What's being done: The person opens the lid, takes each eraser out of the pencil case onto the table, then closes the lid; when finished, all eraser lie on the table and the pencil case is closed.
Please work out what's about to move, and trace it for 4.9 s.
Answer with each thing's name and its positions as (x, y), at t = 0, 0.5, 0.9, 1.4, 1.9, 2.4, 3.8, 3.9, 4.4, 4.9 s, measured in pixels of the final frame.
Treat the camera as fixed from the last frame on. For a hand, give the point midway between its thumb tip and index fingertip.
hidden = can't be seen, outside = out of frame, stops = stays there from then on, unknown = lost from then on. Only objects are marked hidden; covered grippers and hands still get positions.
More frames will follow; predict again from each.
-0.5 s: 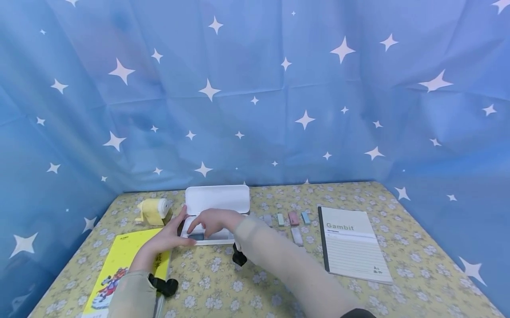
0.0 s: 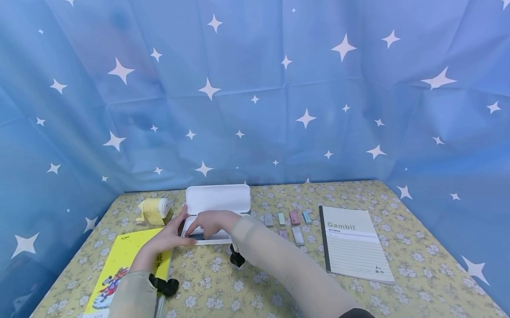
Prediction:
dark blue eraser: (197, 237) (199, 236) (201, 234) (214, 230) (235, 229) (267, 226) (312, 234) stops
right hand: (202, 236) (202, 237) (208, 233) (219, 230) (240, 228) (273, 225) (318, 234) (318, 235) (318, 236) (306, 217)

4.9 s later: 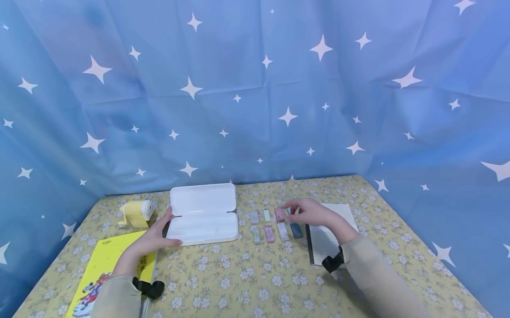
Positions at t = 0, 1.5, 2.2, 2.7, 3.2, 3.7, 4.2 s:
white pencil case: (203, 216) (203, 216) (203, 218) (202, 225) stops
left hand: (182, 222) (182, 222) (176, 215) (171, 206) (182, 219) (185, 224) (188, 226)
right hand: (290, 213) (234, 182) (231, 187) (230, 202) (229, 219) (229, 224) (229, 225)

